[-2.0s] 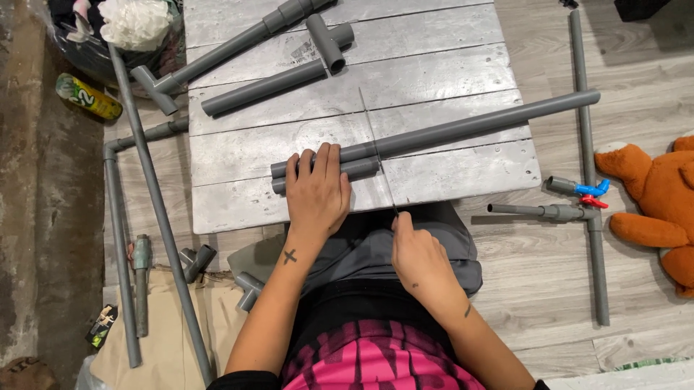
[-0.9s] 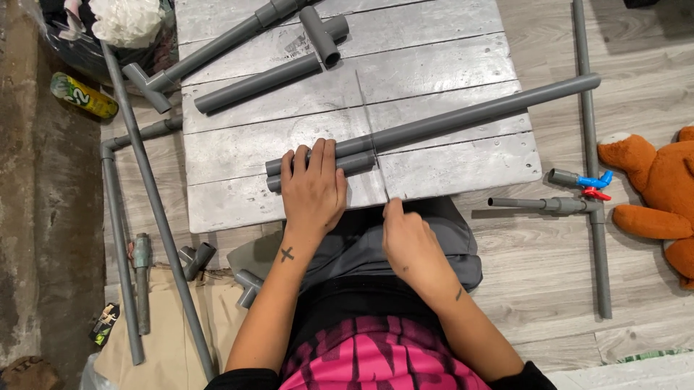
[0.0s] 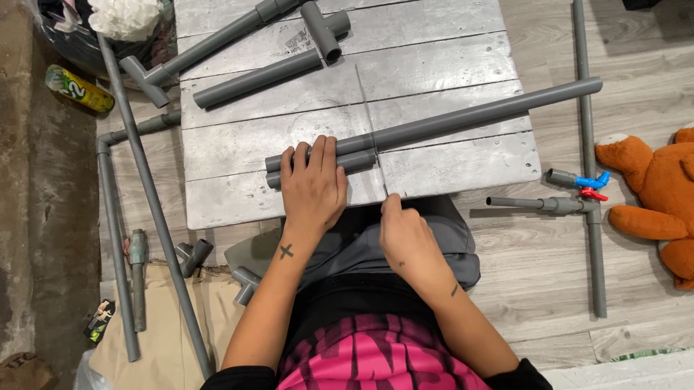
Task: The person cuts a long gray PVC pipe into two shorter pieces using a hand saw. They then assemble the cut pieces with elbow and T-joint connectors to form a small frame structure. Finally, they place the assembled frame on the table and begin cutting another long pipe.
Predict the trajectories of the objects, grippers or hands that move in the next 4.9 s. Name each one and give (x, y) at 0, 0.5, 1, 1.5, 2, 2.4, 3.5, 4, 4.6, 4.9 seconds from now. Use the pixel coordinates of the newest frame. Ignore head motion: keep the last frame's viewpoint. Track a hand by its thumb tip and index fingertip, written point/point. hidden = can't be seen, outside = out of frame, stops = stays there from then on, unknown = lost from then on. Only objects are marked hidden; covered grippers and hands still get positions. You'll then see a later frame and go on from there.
short gray PVC pipe piece: (321, 169) (321, 168) (321, 168) (321, 170) (321, 168) (321, 170) (321, 169) (321, 169) (330, 185) (329, 184)
hand saw blade with black handle: (372, 135) (371, 125) (366, 118) (365, 119) (368, 120) (370, 128) (369, 113) (378, 119) (377, 142) (377, 142)
left hand: (341, 165)/(333, 136) (341, 164)/(333, 135) (341, 163)/(333, 135) (341, 162)/(333, 134) (341, 162)/(333, 133) (342, 164)/(334, 135) (357, 167)/(334, 134) (357, 165)/(335, 133) (364, 175)/(339, 145) (363, 173)/(338, 144)
right hand: (392, 215)/(390, 211) (390, 209)/(388, 201) (390, 208)/(389, 194) (386, 207)/(389, 186) (388, 201)/(388, 192) (393, 211)/(392, 206) (396, 185)/(396, 176) (407, 187)/(414, 178) (410, 207)/(406, 206) (414, 210)/(410, 210)

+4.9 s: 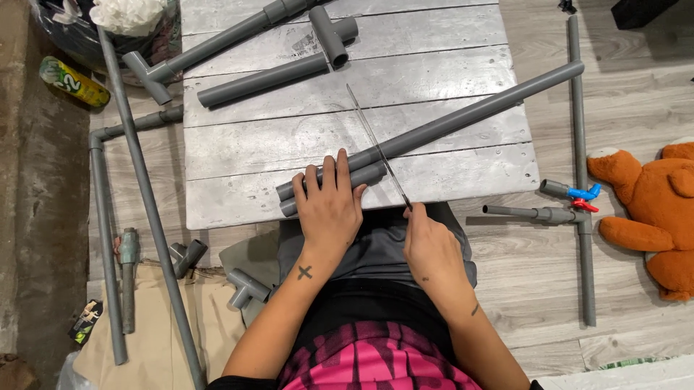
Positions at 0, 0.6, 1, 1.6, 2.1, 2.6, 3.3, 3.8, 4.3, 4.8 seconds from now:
long gray PVC pipe: (430, 131) (429, 127) (425, 129) (415, 124) (415, 123) (422, 128) stops
hand saw blade with black handle: (380, 149) (376, 141) (373, 144) (370, 131) (368, 124) (368, 126) (379, 142) stops
right hand: (414, 217)/(410, 216) (414, 219)/(409, 215) (407, 204)/(403, 198) (408, 209)/(407, 200) (404, 203)/(404, 196) (404, 196)/(405, 198) (416, 200)/(416, 191) (413, 201)/(411, 191) (415, 200)/(411, 190) (412, 209)/(412, 202)

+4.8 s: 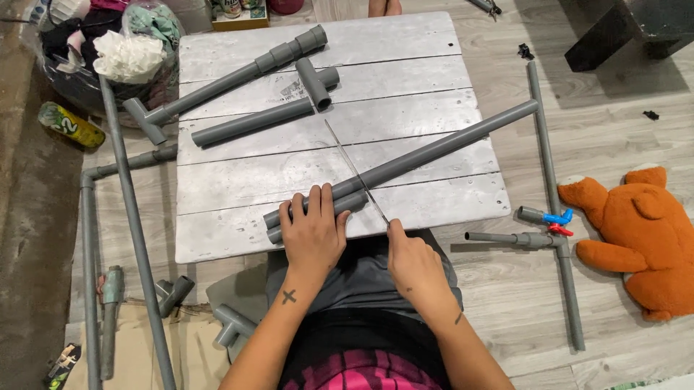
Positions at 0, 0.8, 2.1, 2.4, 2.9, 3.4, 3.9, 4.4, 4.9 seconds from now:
long gray PVC pipe: (401, 165) (403, 163) (407, 166) (411, 165) (401, 172) (416, 169) (418, 171) (411, 169) (412, 171)
short gray PVC pipe piece: (318, 217) (318, 215) (318, 216) (316, 215) (262, 210) (254, 167) stops
hand saw blade with black handle: (359, 175) (353, 165) (354, 170) (356, 169) (360, 169) (361, 167) (362, 169) (365, 174) (363, 162)
left hand: (350, 207)/(327, 184) (349, 206)/(326, 184) (353, 207)/(327, 182) (342, 211)/(333, 187) (286, 202)/(278, 186) (306, 169)/(303, 151) (354, 192)/(348, 179) (358, 193)/(346, 181) (360, 193)/(346, 184)

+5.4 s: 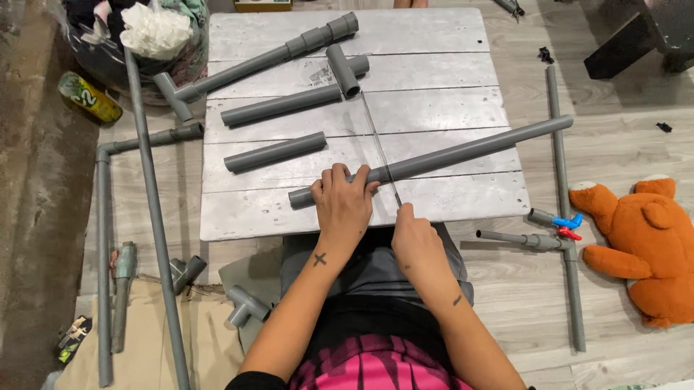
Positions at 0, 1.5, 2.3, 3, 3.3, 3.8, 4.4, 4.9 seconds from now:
hand saw blade with black handle: (383, 153) (379, 153) (385, 170) (383, 163) (392, 177) (391, 176) (386, 166) (379, 156)
right hand: (404, 223)/(406, 220) (403, 217)/(406, 218) (410, 237)/(410, 229) (405, 233)/(409, 231) (415, 244)/(419, 244) (414, 243)/(415, 242) (412, 232)/(411, 231) (405, 219)/(404, 225)

